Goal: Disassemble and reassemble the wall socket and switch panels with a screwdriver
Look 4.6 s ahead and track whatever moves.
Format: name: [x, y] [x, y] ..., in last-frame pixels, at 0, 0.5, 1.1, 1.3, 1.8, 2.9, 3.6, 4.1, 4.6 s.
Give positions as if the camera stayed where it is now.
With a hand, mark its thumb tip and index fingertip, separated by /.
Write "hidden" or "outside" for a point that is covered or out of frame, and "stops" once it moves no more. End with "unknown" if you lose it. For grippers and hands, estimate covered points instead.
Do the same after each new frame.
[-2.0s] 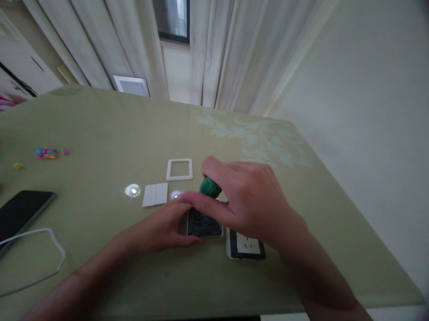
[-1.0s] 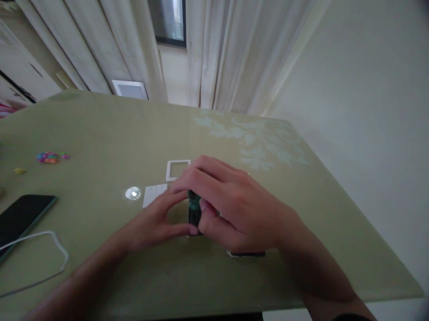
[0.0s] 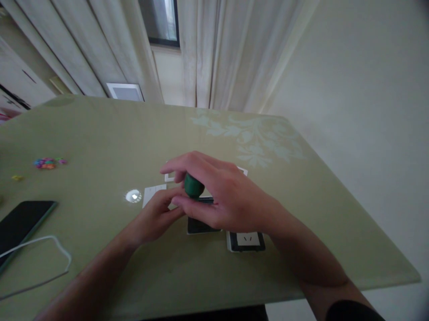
green-handled screwdriver: [194, 187] [201, 188] [185, 183] [196, 183] [236, 159] [239, 157] [210, 168] hidden hidden
dark gray switch module: [202, 223] [202, 223] [202, 223] [202, 223] [205, 216] [202, 212] [192, 186] [166, 178] [163, 180]
left hand: [194, 205]/[190, 212] [194, 201]/[194, 203] [197, 206]/[195, 209] [199, 203]/[191, 205] [202, 233]/[207, 198] [202, 228]/[198, 197] [193, 199]/[180, 163] [168, 159]/[191, 159] [167, 174]/[177, 155]
right hand: [179, 194]/[162, 177] [179, 195]/[164, 177] [176, 200]/[162, 173] [175, 195]/[164, 165] [215, 148]/[215, 117] [221, 144]/[219, 110] [193, 174]/[194, 173] [180, 187]/[178, 187] [171, 198]/[181, 209]

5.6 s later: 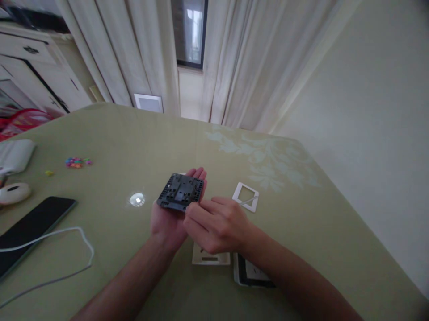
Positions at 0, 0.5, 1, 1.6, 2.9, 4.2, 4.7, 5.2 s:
green-handled screwdriver: hidden hidden hidden [312, 205] [266, 187] [328, 255] [259, 230] [244, 232]
dark gray switch module: [181, 193] [181, 194] [191, 176] [258, 169] [156, 173] [151, 178] stops
wall socket with dark border: [253, 272] [253, 272] [253, 272] [253, 272] [253, 272] [244, 249] [218, 241] [217, 240]
left hand: [180, 188]/[189, 170] [179, 188]/[186, 169] [182, 179]/[185, 177] [202, 167]/[198, 177] [152, 174]/[148, 170] [243, 268]/[244, 228] [214, 257]/[219, 219] [216, 260]/[219, 221]
right hand: [185, 220]/[194, 232] [186, 218]/[196, 232] [205, 195]/[211, 206] [279, 183]/[279, 190] [240, 179]/[240, 182] [329, 187]/[323, 225] [264, 188]/[265, 211] [253, 206]/[260, 228]

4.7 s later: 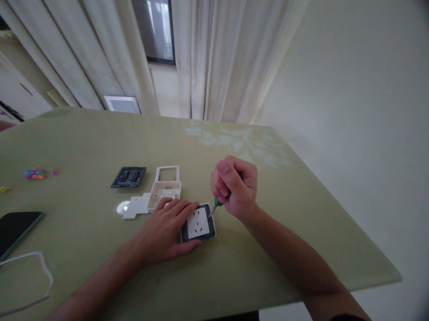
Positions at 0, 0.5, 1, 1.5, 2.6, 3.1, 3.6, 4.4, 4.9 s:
green-handled screwdriver: [219, 200] [206, 203] hidden hidden [270, 273] [272, 269] [256, 257] [250, 252] [253, 246]
wall socket with dark border: [198, 224] [198, 224] [199, 224] [211, 254] [215, 260] [214, 259] [216, 265] stops
left hand: [198, 239]/[200, 205] [200, 242]/[201, 208] [201, 242]/[201, 211] [213, 268]/[209, 239] [218, 271]/[213, 235] [217, 275]/[214, 237] [217, 279]/[214, 239] stops
right hand: [218, 162]/[228, 185] [210, 179]/[222, 199] [197, 192]/[210, 209] [221, 267]/[232, 268] [279, 297]/[252, 264] [266, 292]/[251, 258] [243, 242]/[248, 244] [236, 247]/[257, 239] [242, 238]/[258, 238]

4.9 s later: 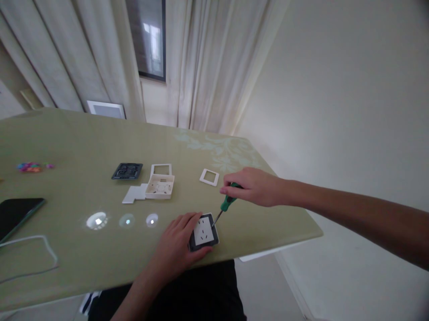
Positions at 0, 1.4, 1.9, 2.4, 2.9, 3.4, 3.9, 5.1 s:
green-handled screwdriver: [228, 201] [230, 200] [223, 187] [208, 167] [214, 163] stops
wall socket with dark border: [203, 232] [202, 233] [203, 219] [196, 196] stops
left hand: [206, 244]/[203, 216] [205, 246]/[203, 217] [204, 230]/[204, 205] [198, 205]/[197, 186] [199, 209]/[196, 189] stops
right hand: [221, 194]/[231, 198] [221, 191]/[237, 199] [212, 173]/[223, 175] [195, 159]/[204, 159] [204, 162]/[211, 164] [208, 162]/[212, 165] [207, 167]/[207, 167] [212, 165]/[207, 161]

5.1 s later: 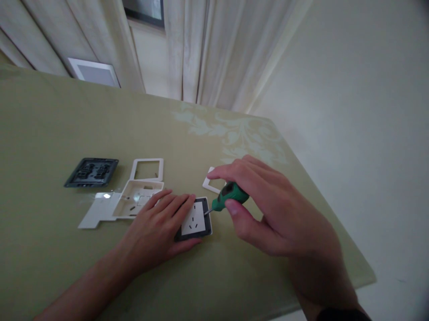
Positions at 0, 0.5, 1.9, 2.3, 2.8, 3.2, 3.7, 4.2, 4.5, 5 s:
green-handled screwdriver: [229, 195] [231, 191] [221, 202] [232, 189] [233, 191] [226, 187] [226, 201] [229, 191] [230, 191] [230, 195]
wall socket with dark border: [194, 219] [193, 219] [199, 227] [196, 228] [196, 227] [198, 218] [196, 226] [197, 223] [196, 213] [198, 224]
left hand: [198, 236]/[196, 200] [198, 235]/[196, 200] [209, 211]/[212, 216] [214, 209]/[216, 210] [215, 206]/[215, 207] [204, 226]/[203, 201] [209, 211]/[207, 218] [217, 206]/[214, 212] [203, 223]/[204, 204] [213, 206]/[211, 215]
right hand: [223, 195]/[213, 181] [221, 189]/[224, 189] [229, 208]/[199, 201] [216, 194]/[206, 180] [212, 196]/[207, 179] [204, 190]/[216, 173] [211, 216]/[212, 196] [204, 201]/[221, 190] [215, 202]/[217, 189] [216, 205]/[219, 188]

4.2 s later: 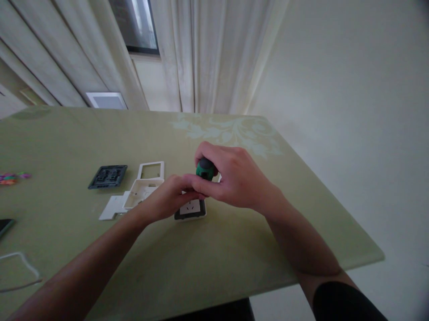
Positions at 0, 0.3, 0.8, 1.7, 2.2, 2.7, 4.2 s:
green-handled screwdriver: [206, 171] [206, 170] [205, 172] [199, 166] [189, 176] [190, 176] [192, 199]
wall socket with dark border: [190, 207] [193, 203] [191, 207] [192, 207] [194, 211] [195, 210] [204, 219]
left hand: [206, 191]/[205, 198] [200, 211]/[200, 195] [203, 191]/[203, 201] [189, 222]/[188, 195] [193, 224]/[191, 199] [194, 224]/[192, 201] [201, 231]/[205, 206]
right hand: [185, 178]/[200, 171] [194, 179]/[196, 170] [194, 180]/[196, 168] [185, 170]/[191, 156] [176, 182]/[178, 170] [179, 181]/[177, 169] [183, 204]/[183, 202]

